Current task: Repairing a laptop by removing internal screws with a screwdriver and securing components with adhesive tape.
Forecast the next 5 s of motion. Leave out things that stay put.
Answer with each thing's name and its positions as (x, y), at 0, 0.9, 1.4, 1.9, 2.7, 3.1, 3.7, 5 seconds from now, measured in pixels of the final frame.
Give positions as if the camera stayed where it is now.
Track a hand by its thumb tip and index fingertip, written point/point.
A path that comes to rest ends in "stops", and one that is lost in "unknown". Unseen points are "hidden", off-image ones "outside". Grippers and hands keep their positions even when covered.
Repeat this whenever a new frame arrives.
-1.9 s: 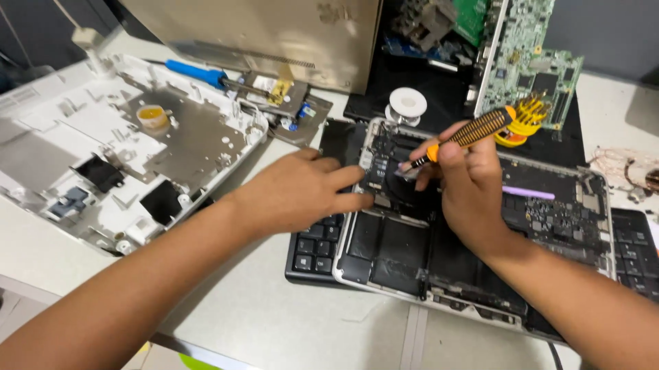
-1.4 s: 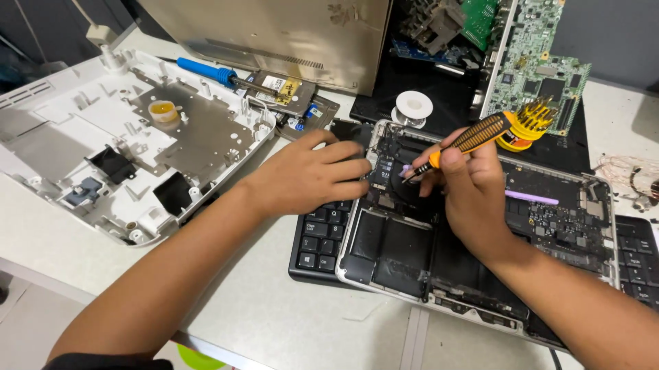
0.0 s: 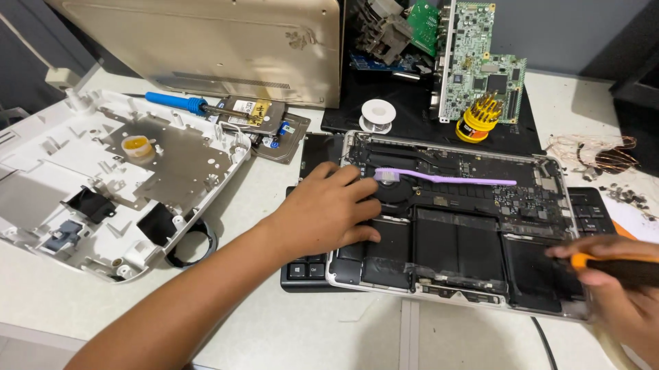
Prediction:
orange and black screwdriver: (613, 267) (627, 267) (626, 267) (625, 268) outside outside outside (518, 208)
left hand: (380, 237)/(364, 214) (363, 215)/(399, 183) (347, 205)/(356, 210) (358, 205)/(360, 204) (401, 263)/(411, 213) (410, 281)/(434, 224) (465, 334)/(514, 255) (425, 279)/(428, 191)
right hand: (592, 277)/(599, 252) (632, 264)/(623, 255) unknown

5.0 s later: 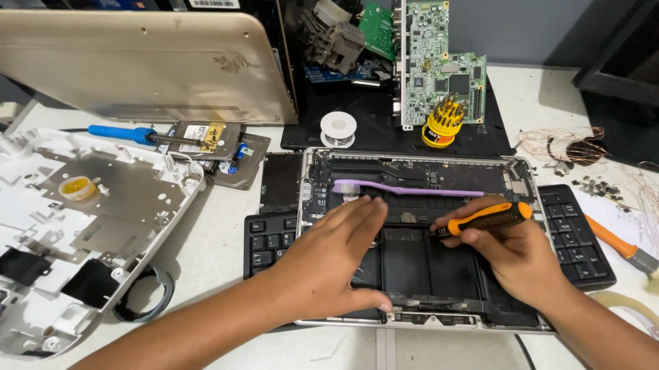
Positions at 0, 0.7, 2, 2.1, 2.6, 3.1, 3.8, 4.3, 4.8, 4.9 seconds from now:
orange and black screwdriver: (482, 220) (474, 229) (470, 239) (471, 230) (476, 224) (476, 226) (483, 221) (470, 252) (482, 241) (471, 243)
left hand: (389, 310)/(385, 212) (391, 307)/(399, 241) stops
right hand: (464, 229)/(455, 221) (451, 239)/(451, 227) (448, 243)/(448, 233) (453, 237)/(450, 229) (458, 233)/(453, 225) (458, 234)/(454, 227) (463, 229)/(457, 222) (445, 257)/(445, 241) (457, 248)/(459, 235) (449, 248)/(450, 237)

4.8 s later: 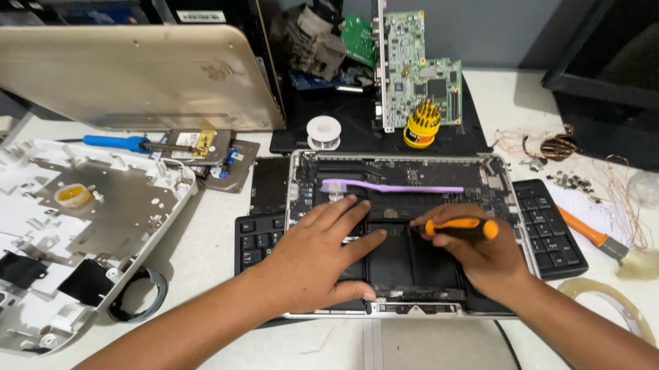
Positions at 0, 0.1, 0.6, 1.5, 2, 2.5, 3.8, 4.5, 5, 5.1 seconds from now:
orange and black screwdriver: (456, 228) (447, 231) (448, 226) (433, 247) (433, 270) (438, 226) (435, 282) (437, 254) (432, 261) (432, 263)
left hand: (375, 297)/(382, 232) (375, 296)/(380, 231) (388, 297)/(373, 241) (369, 299)/(389, 274) (370, 293)/(393, 272) (372, 290)/(395, 267) stops
right hand: (434, 236)/(435, 224) (427, 238)/(428, 227) (428, 233)/(429, 221) (420, 262)/(413, 268) (414, 295)/(411, 277) (426, 245)/(422, 245) (416, 303)/(412, 287) (421, 281)/(417, 271) (417, 283)/(408, 268) (415, 286)/(407, 269)

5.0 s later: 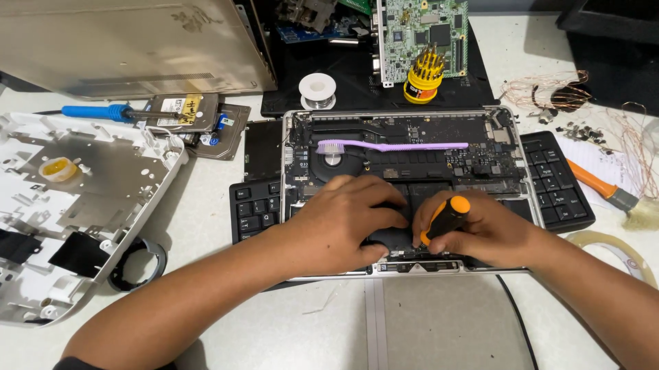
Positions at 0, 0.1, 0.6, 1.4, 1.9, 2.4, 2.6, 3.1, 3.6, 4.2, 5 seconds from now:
orange and black screwdriver: (442, 223) (442, 226) (446, 209) (443, 244) (448, 202) (456, 180) (462, 170) (475, 162) (467, 201) (488, 203) (479, 200)
left hand: (387, 252)/(398, 228) (386, 252)/(397, 228) (385, 252)/(399, 229) (386, 251)/(405, 247) (388, 251)/(407, 246) (386, 239)/(414, 243) (390, 237)/(410, 243) (413, 253)/(422, 247) (419, 311)/(441, 253) (414, 286)/(454, 253) (406, 277)/(454, 253)
right hand: (426, 246)/(416, 232) (424, 250)/(414, 233) (430, 234)/(419, 224) (421, 261)/(419, 245) (427, 225)/(420, 212) (443, 193)/(434, 184) (456, 176)/(443, 169) (466, 172)/(455, 167) (470, 220)/(457, 222) (476, 233)/(476, 224) (462, 223)/(464, 221)

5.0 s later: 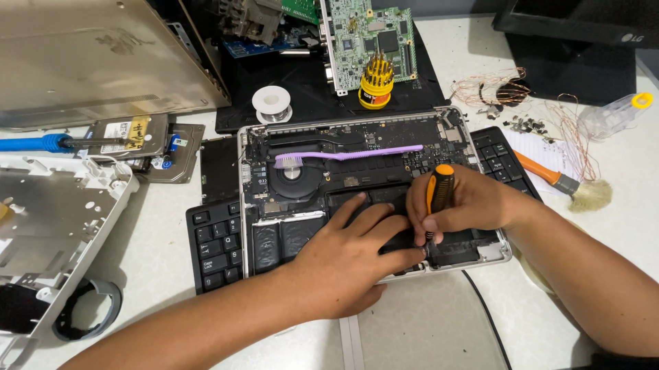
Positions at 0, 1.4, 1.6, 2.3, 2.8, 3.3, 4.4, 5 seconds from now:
left hand: (376, 283)/(419, 254) (370, 276)/(418, 256) (372, 278)/(419, 256) (372, 282)/(420, 256) (372, 268)/(427, 250) stops

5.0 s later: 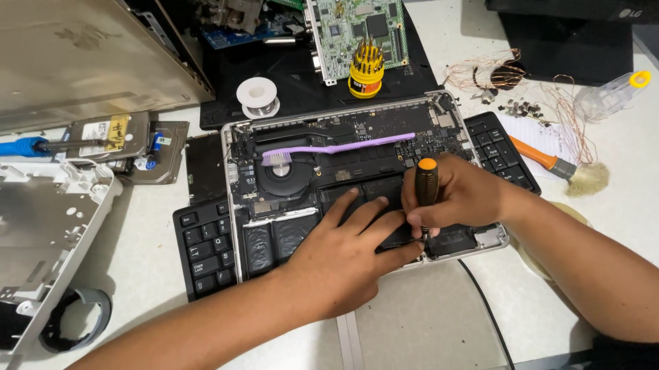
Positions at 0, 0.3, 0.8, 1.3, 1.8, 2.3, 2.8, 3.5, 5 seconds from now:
orange and black screwdriver: (426, 192) (424, 190) (441, 164) (435, 179) (466, 238) (459, 255) (494, 221) (503, 208) (336, 211)
left hand: (369, 265)/(421, 247) (367, 267)/(418, 247) (370, 274)/(423, 245) (379, 283)/(425, 245) (395, 292)/(421, 246) (389, 289)/(409, 240) (386, 293)/(419, 243) (396, 287)/(413, 250) (294, 317)/(293, 289)
right hand: (405, 222)/(417, 222) (402, 210)/(418, 211) (421, 177)/(430, 177) (430, 204)/(421, 204) (453, 242)/(432, 240) (453, 237)/(424, 229) (477, 236)/(472, 225) (484, 228)/(483, 212) (316, 241)/(334, 244)

